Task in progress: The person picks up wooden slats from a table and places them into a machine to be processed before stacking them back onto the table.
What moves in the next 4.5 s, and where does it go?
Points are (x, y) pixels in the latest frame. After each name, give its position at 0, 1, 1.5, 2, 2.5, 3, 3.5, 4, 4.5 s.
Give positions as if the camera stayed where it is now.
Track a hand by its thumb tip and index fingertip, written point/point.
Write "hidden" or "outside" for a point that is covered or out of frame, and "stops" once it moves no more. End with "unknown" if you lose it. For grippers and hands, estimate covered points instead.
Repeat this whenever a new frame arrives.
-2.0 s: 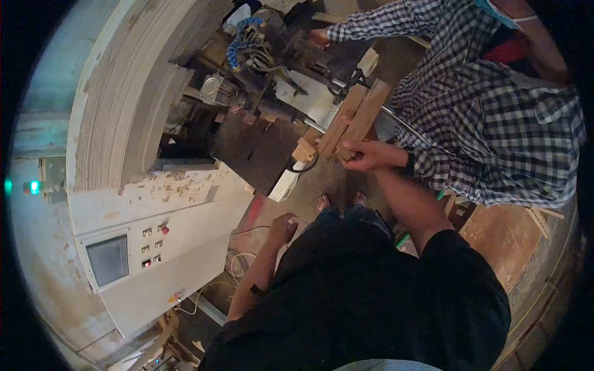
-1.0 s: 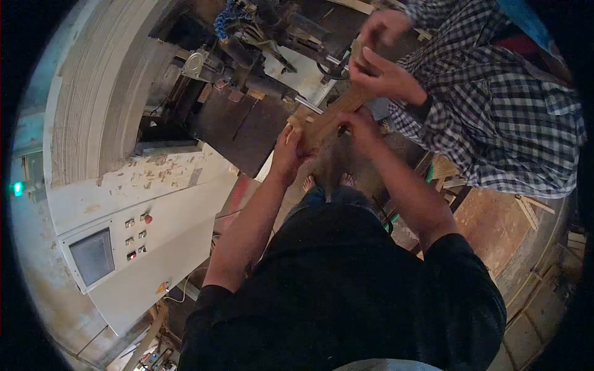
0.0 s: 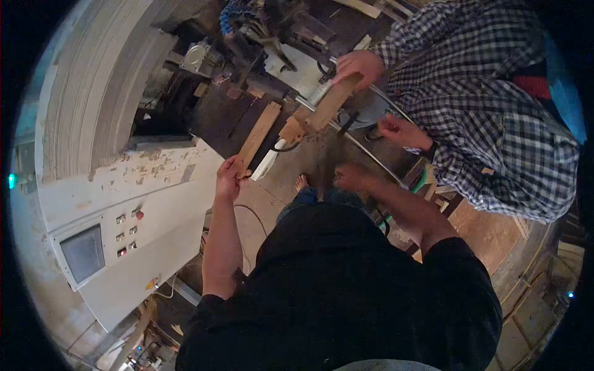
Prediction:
wooden slat: (257, 139) (236, 147) (204, 157) (195, 149) (184, 138) (213, 94) (228, 85) (240, 86) hidden
wooden slat: hidden hidden (242, 84) (242, 84) (229, 101) (244, 140) (306, 182) (330, 179) (464, 326)
left hand: (238, 161)/(240, 157) (216, 175)/(215, 167) (193, 170)/(194, 161) (211, 147)/(216, 143) (199, 138)/(200, 131) (224, 99)/(223, 94) (243, 82)/(239, 80) (253, 87)/(244, 87) (239, 84)/(231, 85)
right hand: (338, 186)/(340, 177) (279, 159)/(278, 135) (253, 134)/(258, 127) (231, 144)/(241, 142) (234, 133)/(244, 114) (261, 168)/(265, 140) (313, 215)/(324, 195) (331, 214)/(342, 189) (436, 286)/(456, 285)

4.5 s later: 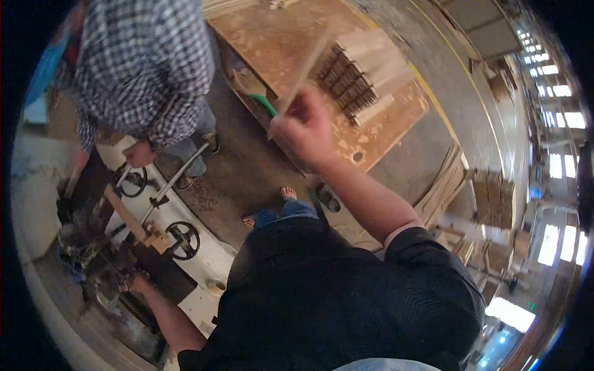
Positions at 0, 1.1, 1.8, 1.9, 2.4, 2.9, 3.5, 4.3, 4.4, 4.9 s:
wooden slat: (302, 79) (393, 108) (393, 109) (380, 108) (361, 128) hidden hidden hidden hidden hidden
left hand: (134, 268)/(136, 274) (171, 252)/(154, 258) (175, 250)/(154, 257) (176, 251)/(153, 259) (176, 257)/(153, 261) (175, 259)/(157, 260) (163, 258)/(147, 262) (146, 254)/(135, 256) stops
right hand: (276, 122)/(285, 90) (356, 125)/(375, 114) (351, 127)/(368, 111) (352, 128)/(366, 117) (260, 188)/(246, 172) (192, 168)/(194, 156) (206, 159)/(207, 153) (196, 171)/(202, 159) (200, 171)/(205, 158) (197, 168)/(204, 151)

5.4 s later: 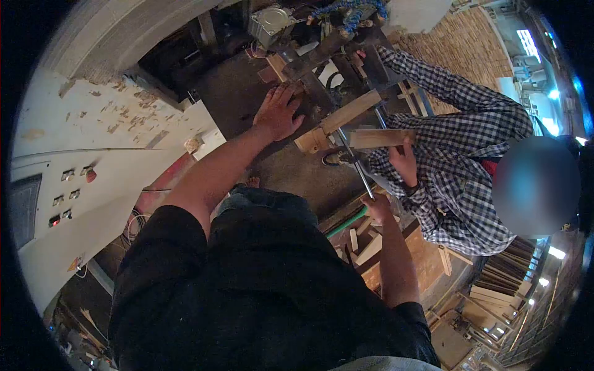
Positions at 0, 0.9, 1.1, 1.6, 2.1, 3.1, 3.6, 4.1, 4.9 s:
wooden slat: (280, 70) (280, 70) (280, 70) (280, 70) (280, 70) (280, 70) (276, 70) (267, 78) (246, 123)
left hand: (302, 116)/(296, 98) (307, 122)/(303, 103) (308, 121)/(303, 103) (300, 119)/(295, 100) (301, 118)/(296, 99) (302, 116)/(301, 94) (293, 99)/(296, 78) (282, 120)/(281, 100) (276, 147)/(275, 124)

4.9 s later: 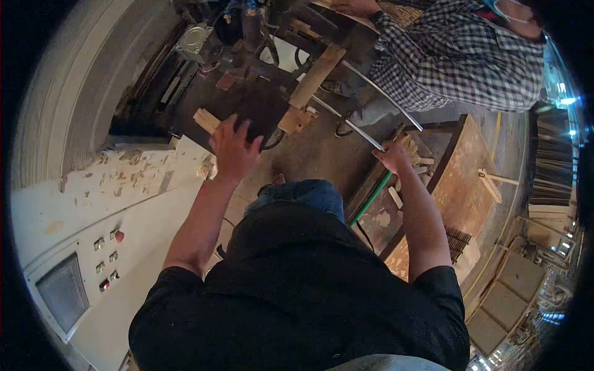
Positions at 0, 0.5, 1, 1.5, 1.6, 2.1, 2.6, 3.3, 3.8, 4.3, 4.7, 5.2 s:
wooden slat: (316, 75) (322, 69) (208, 108) (206, 77) (212, 79) (229, 75) (228, 76) (227, 75) (225, 75) (227, 78) stops
left hand: (257, 139)/(245, 120) (320, 87)/(317, 82) (244, 127)/(224, 115) (222, 79)/(217, 79) (225, 75)/(223, 77) (248, 78)/(236, 77) (243, 78)/(244, 79) (239, 79)/(239, 80) stops

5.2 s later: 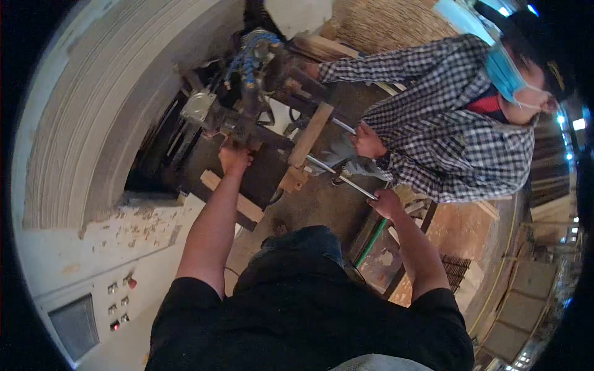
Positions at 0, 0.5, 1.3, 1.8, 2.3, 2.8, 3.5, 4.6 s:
left hand: (242, 142)/(241, 141) (246, 147)/(246, 154) (260, 196)/(257, 183) (262, 201)/(257, 188) (262, 202)/(257, 189) (265, 205)/(261, 191) (270, 209)/(264, 196) (261, 198)/(256, 185)

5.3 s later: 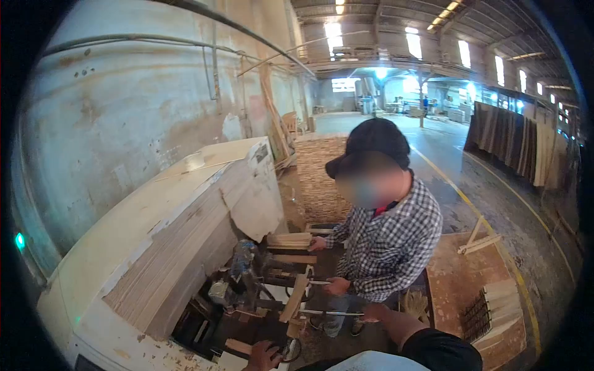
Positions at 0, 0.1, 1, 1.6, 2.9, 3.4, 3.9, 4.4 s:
wooden slat: (246, 350) (244, 350) (417, 348) (489, 348) stops
wooden slat: (294, 298) (294, 298) (294, 298) (294, 298) (294, 298) (294, 298) (299, 302) (274, 337)
left hand: (275, 357)/(273, 350) (274, 352)/(269, 349) (430, 332)/(426, 337) outside outside (295, 342)/(296, 344) (282, 319)/(280, 320) (258, 357)/(258, 350)
right hand: (362, 321)/(369, 318) (361, 322)/(368, 318) (397, 361)/(399, 352) (492, 345)/(494, 344) (462, 363)/(462, 364) (432, 363)/(432, 362) (432, 361)/(433, 360) (370, 352)/(371, 349)

